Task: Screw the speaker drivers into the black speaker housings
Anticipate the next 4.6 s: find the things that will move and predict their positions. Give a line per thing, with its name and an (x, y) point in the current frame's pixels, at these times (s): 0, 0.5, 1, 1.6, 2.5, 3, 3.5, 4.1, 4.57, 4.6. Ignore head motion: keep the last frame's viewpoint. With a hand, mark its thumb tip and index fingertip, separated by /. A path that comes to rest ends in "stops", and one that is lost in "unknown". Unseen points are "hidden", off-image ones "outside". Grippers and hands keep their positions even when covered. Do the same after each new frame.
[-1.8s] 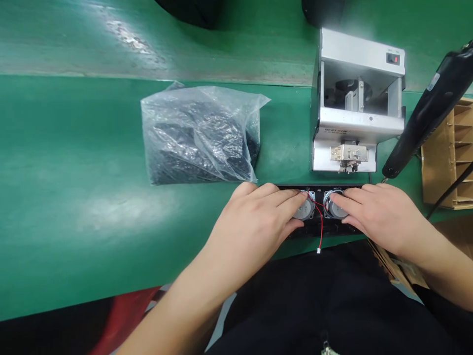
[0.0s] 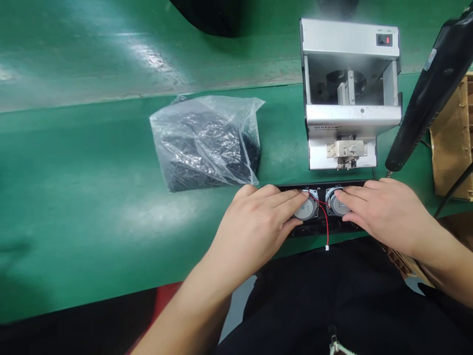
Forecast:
black electric screwdriver: (427, 97) (427, 97) (442, 94) outside hidden hidden outside outside outside outside
left hand: (297, 210)/(306, 196) (298, 212)/(308, 196) (340, 209)/(345, 195) (337, 207)/(343, 198) (344, 212)/(342, 202) (341, 210)/(343, 200) (339, 205)/(343, 198) stops
right hand: (344, 211)/(338, 193) (376, 200)/(368, 179) (419, 132)/(422, 87) unknown

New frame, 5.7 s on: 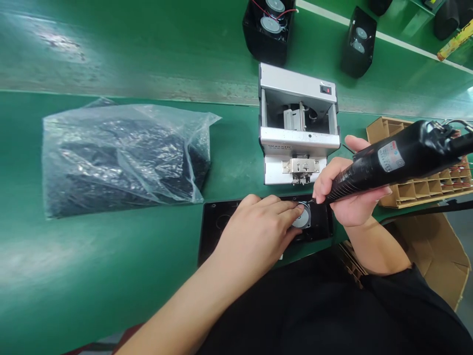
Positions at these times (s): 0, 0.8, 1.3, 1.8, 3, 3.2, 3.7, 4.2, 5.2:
black electric screwdriver: (383, 164) (381, 165) (374, 162) (387, 162) (358, 194) (353, 198) (378, 116) (401, 186) (414, 281)
left hand: (295, 222)/(302, 212) (296, 223)/(302, 212) (296, 222)/(301, 212) (296, 223)/(301, 212) (294, 224)/(299, 218) (295, 225)/(300, 217) (298, 229)/(304, 215) (299, 227)/(304, 213) (317, 267)/(314, 274)
right hand: (395, 196)/(347, 142) (389, 197)/(347, 143) (388, 193)/(342, 143) (400, 191)/(353, 139) (361, 225)/(317, 180) (355, 236)/(322, 183) unknown

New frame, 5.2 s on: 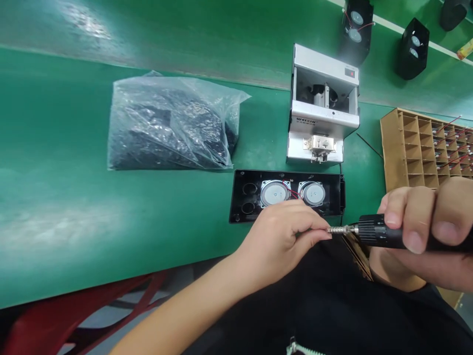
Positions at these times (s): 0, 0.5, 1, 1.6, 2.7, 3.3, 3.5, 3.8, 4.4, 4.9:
black electric screwdriver: (421, 231) (419, 230) (417, 230) (394, 195) (389, 231) (411, 150) (387, 102) (364, 91) (332, 166) (327, 154)
left hand: (330, 229)/(326, 236) (325, 255)/(320, 267) (323, 233)/(322, 202) (306, 198)/(313, 196) (305, 202)/(313, 200) (308, 207)/(305, 209) (311, 221)/(303, 218) (316, 230)/(303, 221) (305, 223)/(303, 220) (300, 219)/(302, 220)

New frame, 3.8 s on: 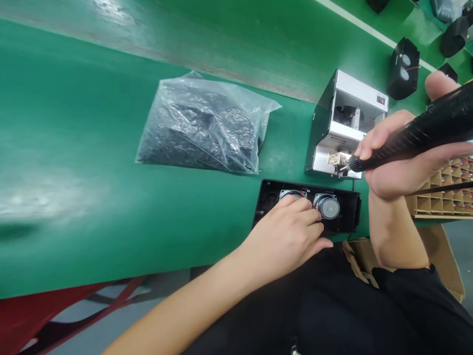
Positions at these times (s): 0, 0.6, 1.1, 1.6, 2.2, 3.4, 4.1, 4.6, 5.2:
black electric screwdriver: (418, 134) (390, 196) (374, 180) (367, 182) (364, 184) (352, 187) (376, 177) (389, 184) (407, 193)
left hand: (331, 242)/(318, 232) (321, 234)/(318, 231) (316, 230)/(316, 231) unknown
right hand: outside/(428, 80) outside/(407, 155) (437, 199)/(377, 151) (452, 197)/(377, 144) (452, 196)/(375, 146) (371, 218)/(350, 156) (399, 212)/(348, 155) unknown

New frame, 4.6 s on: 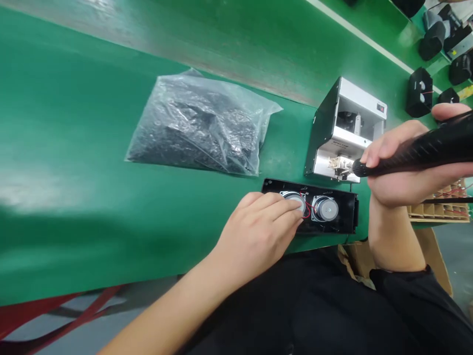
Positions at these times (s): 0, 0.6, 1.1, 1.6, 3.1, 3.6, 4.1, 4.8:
black electric screwdriver: (393, 188) (411, 197) (380, 240) (370, 233) (367, 233) (368, 231) (371, 237) (369, 232)

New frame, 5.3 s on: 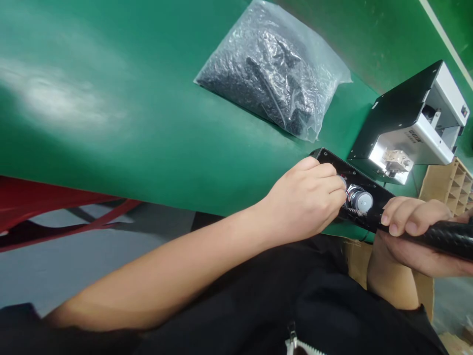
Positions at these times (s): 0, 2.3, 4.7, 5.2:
black electric screwdriver: (431, 233) hidden outside outside
left hand: (343, 195)/(336, 203) (342, 200)/(334, 207) (330, 190)/(333, 182) (324, 189)/(334, 184)

